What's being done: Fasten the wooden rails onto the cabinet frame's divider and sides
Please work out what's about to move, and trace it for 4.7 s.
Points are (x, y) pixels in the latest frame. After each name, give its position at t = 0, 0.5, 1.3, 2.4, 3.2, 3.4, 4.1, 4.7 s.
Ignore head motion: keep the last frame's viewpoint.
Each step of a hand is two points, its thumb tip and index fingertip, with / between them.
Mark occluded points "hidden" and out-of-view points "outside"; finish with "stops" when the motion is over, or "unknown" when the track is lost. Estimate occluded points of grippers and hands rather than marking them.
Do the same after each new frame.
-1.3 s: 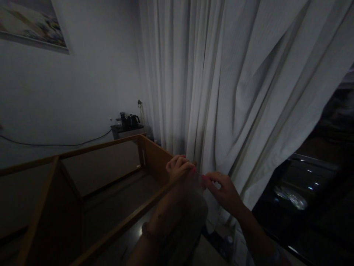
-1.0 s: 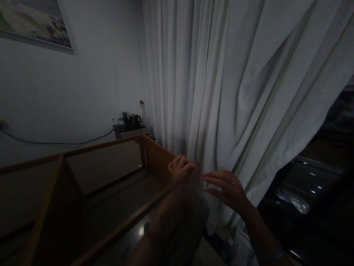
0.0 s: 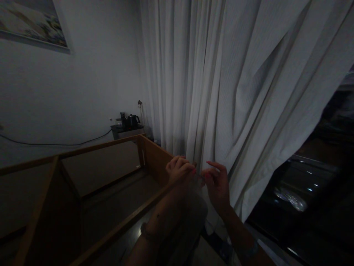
right hand: (207, 173)/(207, 166) (205, 178)/(205, 183) (206, 186)/(203, 177) (210, 175)/(209, 168) (202, 177)/(203, 189) (205, 182)/(203, 177) (206, 174)/(201, 182) (206, 181)/(204, 178)

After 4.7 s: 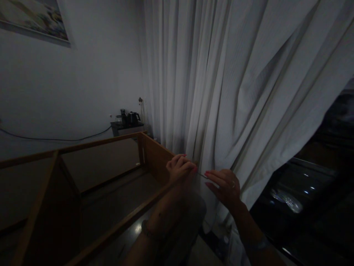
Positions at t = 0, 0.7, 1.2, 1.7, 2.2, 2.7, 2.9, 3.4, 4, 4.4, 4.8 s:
right hand: (207, 181)/(206, 177) (205, 177)/(207, 187) (206, 184)/(203, 178) (201, 185)/(200, 181) (206, 173)/(204, 180) (207, 178)/(206, 174) (206, 178)/(204, 177) (205, 179)/(205, 181) (204, 177)/(205, 188) (205, 176)/(205, 187) (208, 183)/(205, 176)

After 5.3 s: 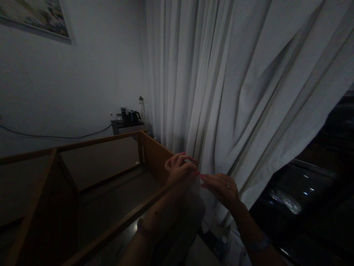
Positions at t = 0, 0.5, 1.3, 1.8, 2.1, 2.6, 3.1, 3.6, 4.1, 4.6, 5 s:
right hand: (204, 184)/(202, 178) (200, 187)/(201, 179) (201, 180)/(200, 181) (204, 178)/(204, 181) (206, 177)/(204, 186) (202, 182)/(202, 173) (205, 178)/(204, 177) (203, 179)/(201, 190) (204, 187)/(202, 176) (200, 186)/(198, 183) (207, 174)/(198, 178)

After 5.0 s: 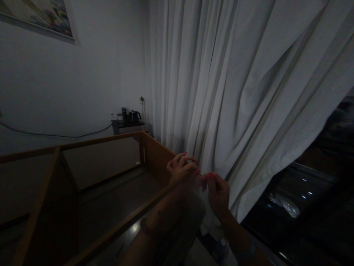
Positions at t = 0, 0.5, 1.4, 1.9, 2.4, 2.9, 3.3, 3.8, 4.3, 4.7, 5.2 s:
right hand: (209, 175)/(200, 179) (210, 179)/(208, 176) (206, 188)/(205, 179) (207, 174)/(206, 183) (207, 183)/(204, 177) (207, 179)/(206, 174) (205, 176)/(203, 193) (205, 176)/(201, 193) (208, 187)/(205, 177) (203, 187)/(202, 178) (212, 168)/(206, 183)

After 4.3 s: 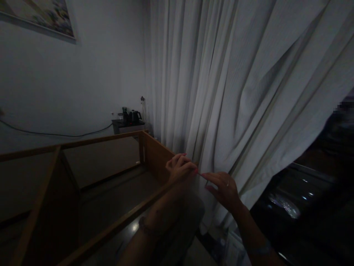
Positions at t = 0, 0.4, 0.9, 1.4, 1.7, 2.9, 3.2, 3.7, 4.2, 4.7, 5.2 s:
right hand: (206, 186)/(203, 177) (202, 186)/(201, 178) (210, 168)/(205, 182) (206, 177)/(205, 178) (204, 175)/(199, 189) (211, 172)/(206, 177) (207, 177)/(207, 175) (205, 175)/(204, 188) (202, 187)/(202, 179) (208, 170)/(204, 179) (207, 177)/(206, 176)

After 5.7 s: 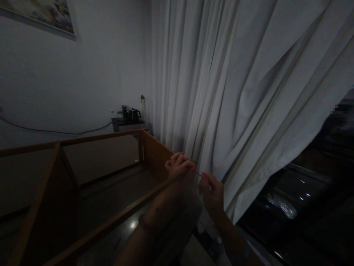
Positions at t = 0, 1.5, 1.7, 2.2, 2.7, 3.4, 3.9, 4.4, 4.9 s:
left hand: (194, 166)/(194, 170) (194, 176)/(188, 154) (194, 175)/(190, 158) (191, 165)/(191, 168) stops
right hand: (203, 176)/(200, 188) (205, 174)/(204, 189) (203, 174)/(202, 188) (202, 174)/(202, 189) (203, 174)/(201, 171) (203, 185)/(198, 179) (204, 179)/(197, 178) (208, 174)/(206, 171) (204, 176)/(204, 174)

